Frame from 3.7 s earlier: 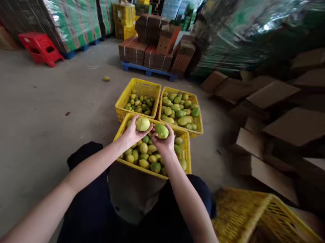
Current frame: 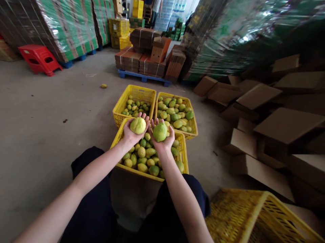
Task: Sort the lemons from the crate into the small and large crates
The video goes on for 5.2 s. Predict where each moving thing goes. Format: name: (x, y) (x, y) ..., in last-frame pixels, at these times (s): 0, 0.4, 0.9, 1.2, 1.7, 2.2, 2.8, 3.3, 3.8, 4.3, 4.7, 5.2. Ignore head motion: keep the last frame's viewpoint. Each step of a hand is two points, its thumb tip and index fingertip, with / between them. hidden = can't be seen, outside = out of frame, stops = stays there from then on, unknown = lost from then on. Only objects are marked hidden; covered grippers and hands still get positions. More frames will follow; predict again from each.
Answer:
yellow-green ridged lemon: (138, 126) (118, 114) (114, 113) (118, 118) (153, 138) hidden hidden hidden hidden hidden hidden hidden
round green lemon: (160, 132) (143, 153) hidden hidden hidden hidden hidden hidden hidden hidden hidden hidden
large yellow lemon: (141, 152) (141, 152) (141, 152) (141, 152) (141, 152) (141, 152) (141, 153) (151, 142) (175, 149) (191, 143) (188, 141) (187, 142)
left hand: (135, 119)/(140, 111) (112, 111)/(117, 103) (107, 110)/(111, 103) (111, 114)/(117, 108) (157, 133)/(156, 131) unknown
right hand: (168, 124)/(163, 119) (145, 140)/(143, 139) (149, 127)/(149, 125) (145, 137)/(149, 135) (169, 135)/(172, 136) (188, 136)/(191, 139) (187, 140)/(191, 137) (167, 141)/(163, 142) (178, 139)/(170, 140) (197, 135)/(189, 133) (194, 134)/(186, 132) (193, 134)/(185, 132)

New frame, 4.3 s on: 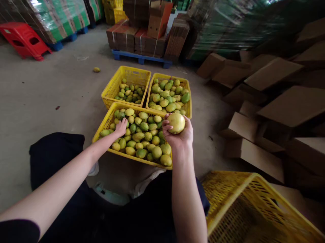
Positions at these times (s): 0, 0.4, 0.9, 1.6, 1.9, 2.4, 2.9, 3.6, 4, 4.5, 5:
large yellow lemon: (176, 123) (173, 121) (172, 123) (145, 118) (138, 119) (144, 117) (135, 119) (135, 126) stops
oval pale green lemon: hidden hidden (135, 129) (119, 110) (115, 113) (124, 117) (121, 117) (123, 121) stops
left hand: (128, 129)/(129, 123) (131, 134)/(137, 128) (135, 125)/(136, 129) (122, 112)/(123, 107) (118, 120)/(118, 108) (126, 126)/(127, 112) (126, 124)/(126, 112) (122, 111)/(127, 121) (122, 110)/(125, 121) (122, 110)/(129, 120) (124, 112)/(128, 123)
right hand: (180, 114)/(173, 112) (177, 112)/(169, 111) (177, 114)/(169, 111) (135, 122)/(145, 110) (127, 125)/(138, 111) (143, 114)/(145, 113) (129, 125)/(137, 114) (135, 114)/(134, 120) (136, 115)/(135, 119) (137, 113)/(131, 121) (140, 116)/(130, 128)

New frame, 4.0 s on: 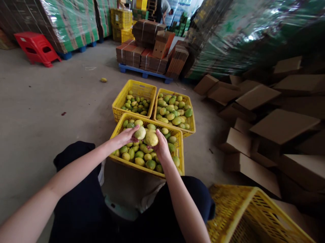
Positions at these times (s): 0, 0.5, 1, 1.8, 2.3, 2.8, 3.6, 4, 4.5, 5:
large yellow lemon: (151, 138) (151, 138) (150, 138) (156, 130) (154, 133) (152, 133) (151, 136) (150, 136) (154, 136) (153, 137)
oval pale green lemon: (140, 133) (140, 133) (139, 133) (143, 130) (143, 127) (141, 129) (141, 129) (140, 131) (141, 135) (141, 136)
left hand: (142, 124)/(142, 133) (139, 123)/(143, 132) (140, 125)/(143, 135) (146, 139)/(143, 126) (139, 126)/(140, 123) (141, 126)/(142, 124) (142, 127)/(143, 124) (141, 127)/(138, 130) (142, 130)/(143, 135) (142, 128)/(144, 136)
right hand: (156, 129)/(152, 133) (156, 127)/(148, 134) (155, 130)/(146, 140) (152, 134)/(165, 127) (157, 130)/(156, 129) (153, 132)/(151, 129) (149, 134)/(149, 130) (148, 134)/(148, 131) (153, 131)/(150, 132) (154, 130)/(146, 135)

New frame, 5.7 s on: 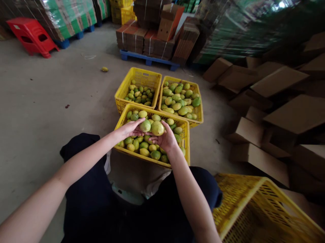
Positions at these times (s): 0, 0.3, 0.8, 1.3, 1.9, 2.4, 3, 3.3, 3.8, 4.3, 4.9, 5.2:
large yellow lemon: (157, 128) (156, 128) (157, 128) (163, 122) (154, 124) (148, 126) (145, 122) (145, 123) (143, 124) (136, 121) (141, 123) (143, 120)
oval pale green lemon: (145, 126) (145, 125) (145, 124) (149, 121) (157, 127) (159, 131) (165, 127) (163, 128) (156, 126) stops
left hand: (146, 118)/(148, 127) (145, 117)/(147, 124) (145, 116)/(148, 125) (151, 126)/(150, 116) (152, 126)/(154, 124) (150, 133)/(154, 122) (150, 132)/(147, 115) (150, 133)/(147, 116) (146, 120)/(147, 116) (135, 114)/(143, 121) (140, 116)/(146, 123) (140, 116)/(146, 115)
right hand: (160, 121)/(147, 126) (159, 120)/(148, 126) (160, 120)/(151, 126) (157, 123)/(163, 113) (147, 127)/(150, 119) (155, 133)/(147, 118) (153, 126)/(161, 122) (150, 128)/(159, 123) (156, 127)/(155, 121) (159, 120)/(153, 120) (159, 119)/(155, 125) (157, 120)/(156, 121)

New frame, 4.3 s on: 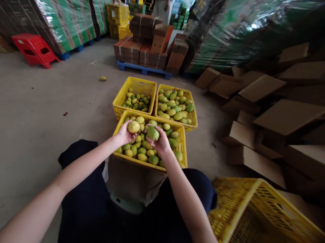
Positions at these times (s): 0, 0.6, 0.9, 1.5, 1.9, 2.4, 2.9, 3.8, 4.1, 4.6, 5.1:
large yellow lemon: (134, 127) (138, 129) (140, 126) (136, 123) (132, 125) (132, 129) (136, 133) (136, 125) (137, 129) (137, 124) (133, 126)
left hand: (132, 120)/(140, 126) (137, 122)/(143, 129) (137, 122)/(143, 121) (136, 120)/(138, 115) (131, 115)/(138, 118) (135, 116)/(139, 125) (137, 120)/(143, 129) (134, 118)/(139, 114) (136, 121)/(140, 118) (133, 119)/(140, 118) (132, 119)/(136, 117)
right hand: (155, 125)/(149, 126) (155, 124)/(152, 130) (153, 125)/(153, 126) (155, 126)/(154, 124) (156, 123)/(151, 127) (155, 125)/(148, 131) (154, 133)/(151, 127) (160, 125)/(156, 122) (158, 125)/(155, 126) (155, 126)/(154, 124) (155, 129)/(153, 126)

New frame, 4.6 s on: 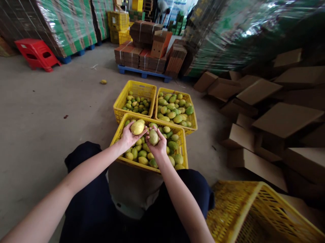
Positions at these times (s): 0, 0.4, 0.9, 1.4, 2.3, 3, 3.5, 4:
large yellow lemon: (138, 127) (134, 129) (134, 132) (128, 123) (158, 105) (175, 93) hidden hidden
oval pale green lemon: (153, 137) (153, 138) (153, 139) (144, 137) hidden hidden hidden hidden
left hand: (134, 121)/(140, 120) (133, 122)/(137, 120) (133, 124)/(137, 121) (126, 117)/(130, 114) unknown
right hand: (155, 129)/(154, 126) (156, 132)/(153, 129) (155, 131)/(153, 130) (146, 128)/(146, 128) (182, 127)/(185, 128) (219, 139)/(217, 145) (208, 135)/(212, 141) (196, 132)/(202, 136)

